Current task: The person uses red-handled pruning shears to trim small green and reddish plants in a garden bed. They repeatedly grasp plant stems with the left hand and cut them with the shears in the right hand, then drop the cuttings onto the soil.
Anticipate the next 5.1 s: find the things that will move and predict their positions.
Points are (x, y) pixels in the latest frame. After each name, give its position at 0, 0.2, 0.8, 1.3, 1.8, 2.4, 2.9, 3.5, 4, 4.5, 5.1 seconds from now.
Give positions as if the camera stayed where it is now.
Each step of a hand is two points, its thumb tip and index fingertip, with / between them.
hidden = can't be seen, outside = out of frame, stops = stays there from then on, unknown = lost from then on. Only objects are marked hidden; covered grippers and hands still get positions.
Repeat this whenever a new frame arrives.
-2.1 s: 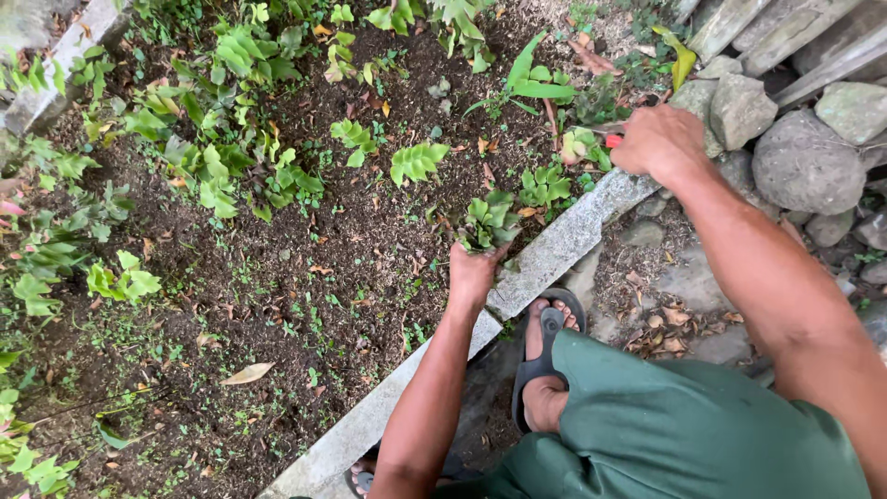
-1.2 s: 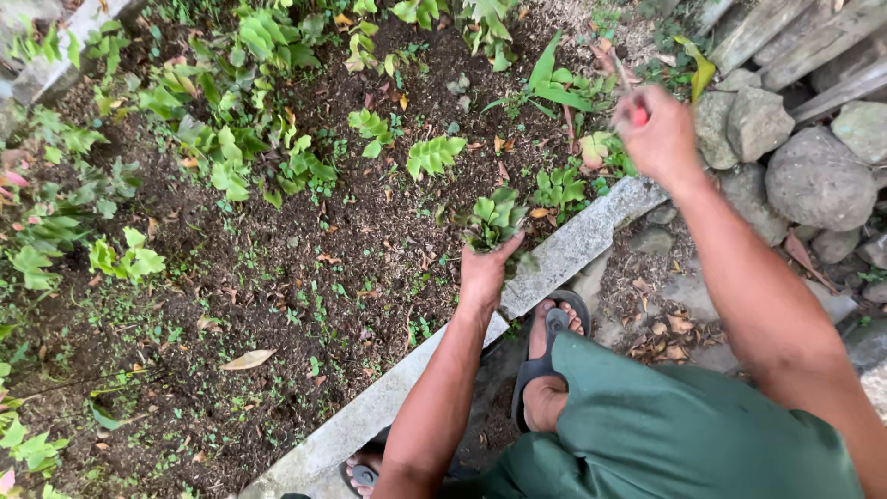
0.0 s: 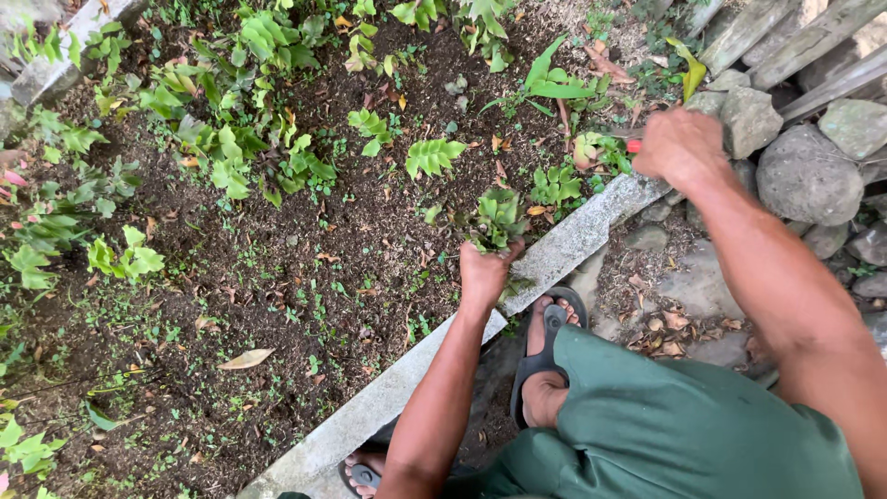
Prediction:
red-handled pruning shears: (631, 143) (618, 142) (599, 86) (598, 80) (630, 43) (506, 217) (532, 231) stops
bunch of green leaf cuttings: (496, 222) (497, 222) (488, 220) (470, 217) (465, 217) (456, 219) (440, 219) (458, 220) (457, 225) (468, 220) (443, 223)
bunch of weeds with a dry stalk: hidden hidden hidden hidden hidden (621, 151) (621, 151) (610, 173) (634, 132) (603, 64) (649, 27)
left hand: (519, 242)/(520, 226) (520, 242)/(520, 225) (511, 233)/(507, 221) (494, 227)/(486, 218) (490, 228)/(482, 220) (476, 227)/(458, 205) (465, 224)/(453, 214) (482, 229)/(475, 220) (483, 233)/(474, 221) (489, 228)/(479, 216) (465, 230)/(459, 223)
right hand: (651, 156)/(663, 153) (641, 150)/(649, 153) (571, 106)/(617, 72) (569, 91)/(596, 79) (597, 66)/(611, 47) (497, 241)/(506, 215) (613, 161)/(641, 115) (609, 183)/(618, 164) (642, 136)/(653, 121) (595, 80)/(624, 51) outside/(642, 7)

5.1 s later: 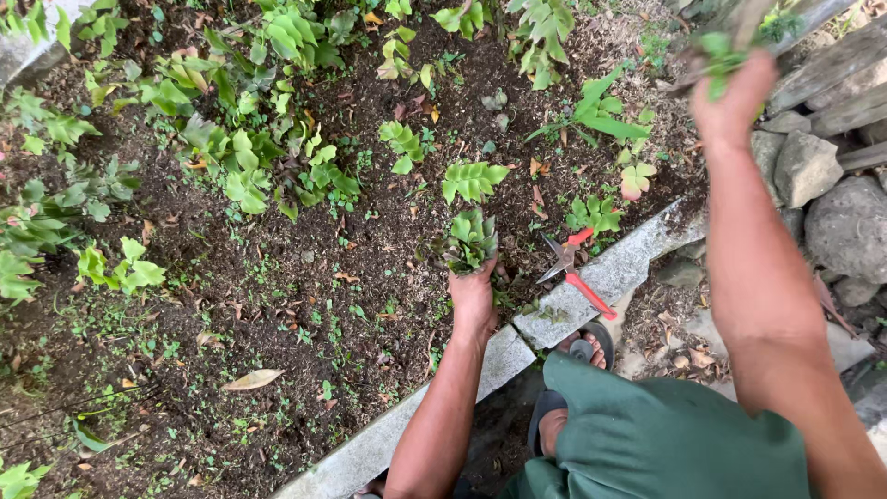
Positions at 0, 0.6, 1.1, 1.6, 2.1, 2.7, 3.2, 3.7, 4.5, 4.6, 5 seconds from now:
bunch of green leaf cuttings: (470, 243) (476, 242) (477, 243) (481, 239) (462, 241) (428, 241) (336, 258) (285, 278) (359, 242) (327, 252) (172, 480)
bunch of weeds with a dry stalk: (721, 58) (697, 84) (734, 50) (573, 164) (564, 121) (444, 148) (482, 151) (441, 289) (383, 227) (351, 234) (165, 441)
left hand: (494, 252)/(487, 243) (503, 251)/(497, 244) (502, 253)/(492, 241) (510, 249)/(502, 241) (490, 249)/(483, 239) (458, 245)/(445, 230) (365, 246)/(363, 245) (313, 260)/(315, 258) (370, 261)/(396, 238) (343, 276)/(367, 246) (220, 488)/(215, 454)
right hand: (732, 18)/(713, 33) (697, 61)/(703, 66) (707, 40)/(712, 45) (570, 164)/(577, 158) (573, 136)/(570, 133) (480, 159)/(437, 151) (517, 178)/(489, 154) (479, 306)/(434, 302) (375, 263)/(374, 246) (342, 282)/(347, 263) (202, 476)/(204, 459)

